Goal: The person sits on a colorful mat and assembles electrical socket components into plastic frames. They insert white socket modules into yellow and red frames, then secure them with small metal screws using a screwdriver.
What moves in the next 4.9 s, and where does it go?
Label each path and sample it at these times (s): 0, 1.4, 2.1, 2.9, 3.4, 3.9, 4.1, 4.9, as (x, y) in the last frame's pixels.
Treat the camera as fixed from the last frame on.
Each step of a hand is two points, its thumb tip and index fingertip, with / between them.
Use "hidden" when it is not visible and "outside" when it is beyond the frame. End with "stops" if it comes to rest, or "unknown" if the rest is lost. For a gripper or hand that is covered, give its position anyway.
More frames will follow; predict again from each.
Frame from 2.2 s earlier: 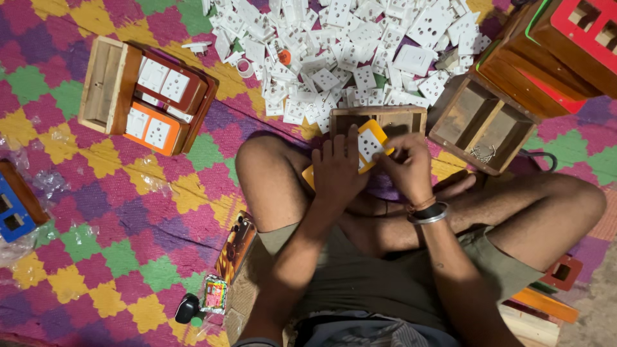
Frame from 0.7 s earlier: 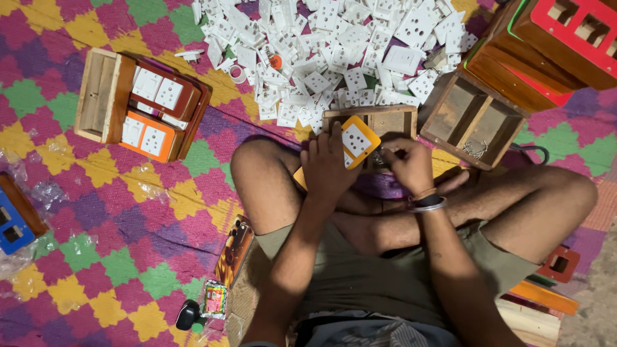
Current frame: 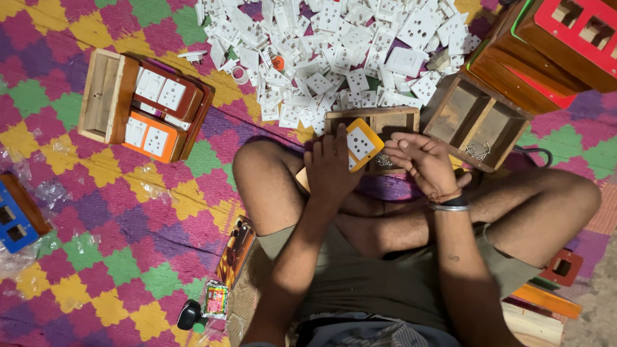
yellow faceplate with white sockets: (351, 151) (362, 165) (370, 158) (311, 138) (321, 140) (341, 147) stops
left hand: (364, 162)/(341, 124) (369, 181)/(367, 138) (370, 186)/(387, 152) (304, 142)/(300, 107) (312, 146)/(312, 112) (328, 152)/(335, 122) stops
right hand: (404, 143)/(396, 136) (376, 150)/(386, 140) (399, 134)/(396, 139) (342, 158)/(338, 154) (339, 173)/(337, 163) (371, 127)/(366, 127) (372, 127)/(366, 128) (365, 129)/(364, 126)

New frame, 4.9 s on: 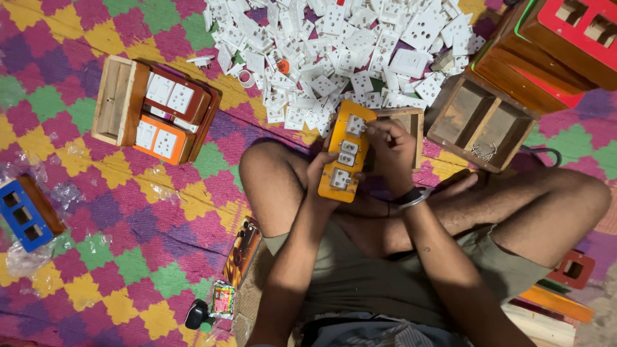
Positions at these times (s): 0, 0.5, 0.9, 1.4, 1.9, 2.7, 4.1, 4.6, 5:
yellow faceplate with white sockets: (347, 151) (345, 153) (340, 151) (340, 150) (319, 142) (324, 142) (364, 164) (366, 166) (368, 167)
left hand: (334, 155)/(342, 127) (327, 155)/(349, 140) (324, 151)/(346, 141) (323, 150)/(346, 139) (305, 145)/(327, 129) (314, 146)/(314, 116) (364, 175)/(370, 137) (366, 177)/(373, 141) (365, 179)/(376, 142)
right hand: (370, 131)/(369, 128) (361, 143)/(370, 141) (373, 144)/(372, 119) (383, 136)/(366, 124) (362, 143)/(362, 140) (351, 168)/(353, 164) (384, 141)/(386, 136) (386, 141)/(396, 133) (390, 139)/(400, 136)

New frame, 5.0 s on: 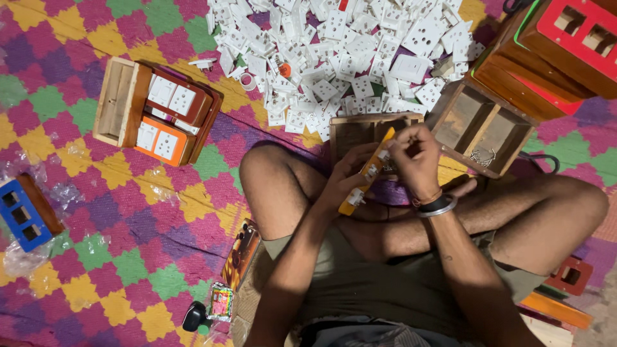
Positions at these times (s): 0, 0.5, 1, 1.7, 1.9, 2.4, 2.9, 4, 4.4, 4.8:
yellow faceplate with white sockets: (368, 171) (343, 153) (103, 87) (114, 104) stops
red three-hole faceplate: (586, 31) (586, 31) (586, 31) (586, 31) (586, 31) (532, 75) (315, 158) (177, 110) (347, 163) (298, 168)
varnished wooden switch box: (565, 55) (565, 55) (565, 55) (565, 55) (565, 55) (517, 89) (327, 164) (182, 112) (165, 118) (165, 118)
left hand: (365, 183)/(376, 147) (352, 157)/(346, 125) (146, 105)/(82, 46) (202, 81)/(159, 24) (399, 80)/(417, 13) (438, 103)/(450, 44) (318, 195)/(297, 151) (209, 137)/(146, 115) (308, 166)/(311, 146) (275, 185)/(274, 157)
right hand: (390, 143)/(399, 140) (421, 134)/(426, 131) (435, 136)/(437, 133) (392, 167)/(395, 156) (372, 164)/(371, 157) (393, 144)/(397, 139) (328, 175)/(319, 141) (350, 170)/(345, 152) (385, 150)/(374, 146) (336, 86)/(334, 57)

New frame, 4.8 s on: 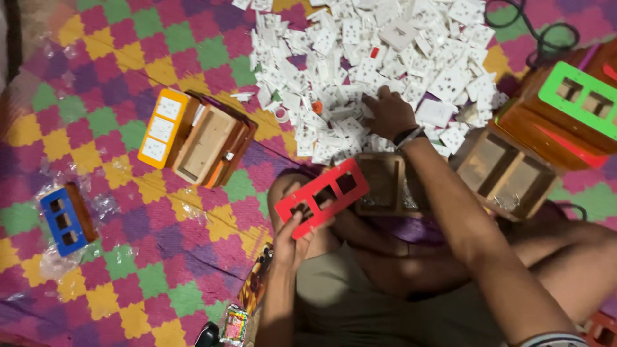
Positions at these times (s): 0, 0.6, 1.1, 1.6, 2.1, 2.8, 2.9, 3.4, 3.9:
red three-hole faceplate: (323, 199) (400, 184) (404, 186) (407, 185) (390, 171) (399, 176) (401, 176) (399, 174) (396, 172)
white socket module: hidden (399, 205) (382, 203) (376, 198) (367, 188) (374, 189) stops
left hand: (297, 212)/(297, 185) (368, 186)/(383, 168) (369, 193)/(379, 175) (383, 198)/(383, 174) (371, 186)/(365, 160) (373, 181)/(374, 160) stops
right hand: (361, 122)/(362, 96) (400, 206)/(407, 189) (386, 203)/(390, 194) (388, 201)/(390, 192) (403, 194)/(401, 188) (393, 209)/(390, 203) (390, 209)/(386, 203) (388, 207)/(385, 202) (386, 203)/(389, 207)

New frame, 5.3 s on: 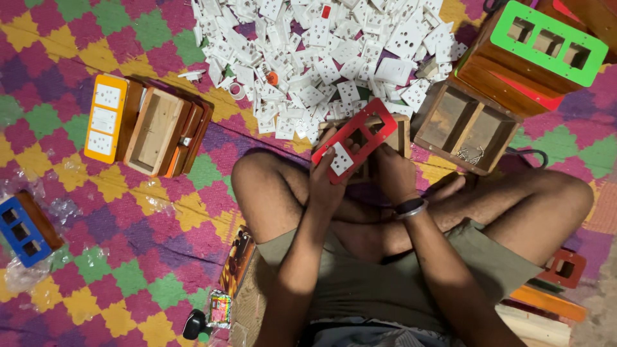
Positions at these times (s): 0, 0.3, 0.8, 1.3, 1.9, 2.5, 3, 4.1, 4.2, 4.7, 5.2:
red three-hole faceplate: (355, 141) (353, 141) (373, 148) (379, 153) (381, 158) (367, 144) (398, 140) (334, 103) (338, 104) (355, 111) (356, 109)
white socket module: (338, 159) (337, 160) (349, 164) (356, 173) (355, 175) (345, 161) (375, 156) (322, 131) (325, 131) (339, 137) (340, 137)
left hand: (329, 151)/(332, 131) (328, 150)/(331, 132) (341, 156)/(353, 137) (353, 163)/(366, 145) (349, 164)/(365, 148) (331, 154)/(348, 134) (371, 184)/(379, 158) (310, 134)/(313, 123) (313, 136)/(317, 124) (330, 143)/(331, 128) (331, 145)/(335, 133)
right hand: (374, 162)/(374, 150) (377, 161)/(376, 154) (367, 170)/(363, 164) (360, 166)/(363, 164) (359, 172)/(364, 171) (382, 151)/(384, 167) (416, 131)/(410, 142) (337, 176)/(330, 169) (339, 178)/(335, 173) (357, 144)/(352, 144) (354, 141)/(351, 142)

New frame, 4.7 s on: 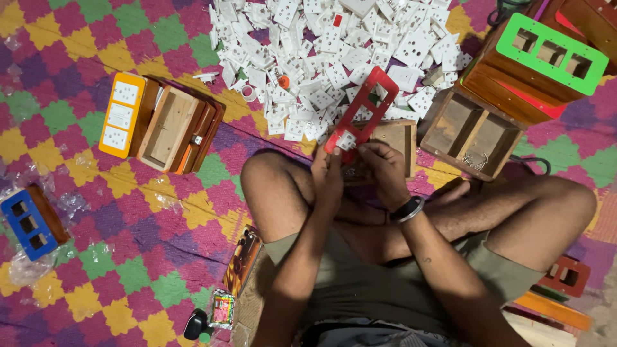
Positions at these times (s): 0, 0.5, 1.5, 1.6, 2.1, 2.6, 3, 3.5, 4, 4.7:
red three-hole faceplate: (362, 116) (363, 115) (341, 119) (343, 118) (345, 119) (318, 114) (324, 115) (324, 116) (327, 115) (358, 120)
white socket module: (346, 141) (347, 142) (334, 144) (335, 143) (337, 144) (315, 138) (319, 138) (318, 139) (320, 138) (343, 141)
left hand: (337, 147)/(338, 133) (337, 149)/(341, 138) (329, 149)/(331, 141) (327, 150)/(329, 141) (329, 150)/(331, 143) (309, 143)/(310, 135) (312, 143)/(312, 134) (312, 144)/(312, 134) (313, 142)/(315, 133) (338, 143)/(339, 129)
right hand: (363, 149)/(358, 148) (361, 146)/(357, 147) (341, 176)/(343, 167) (349, 171)/(357, 142) (348, 166)/(350, 152) (349, 172)/(355, 175) (336, 170)/(343, 171) (333, 166)/(336, 161) (335, 169)/(337, 165) (366, 149)/(365, 146)

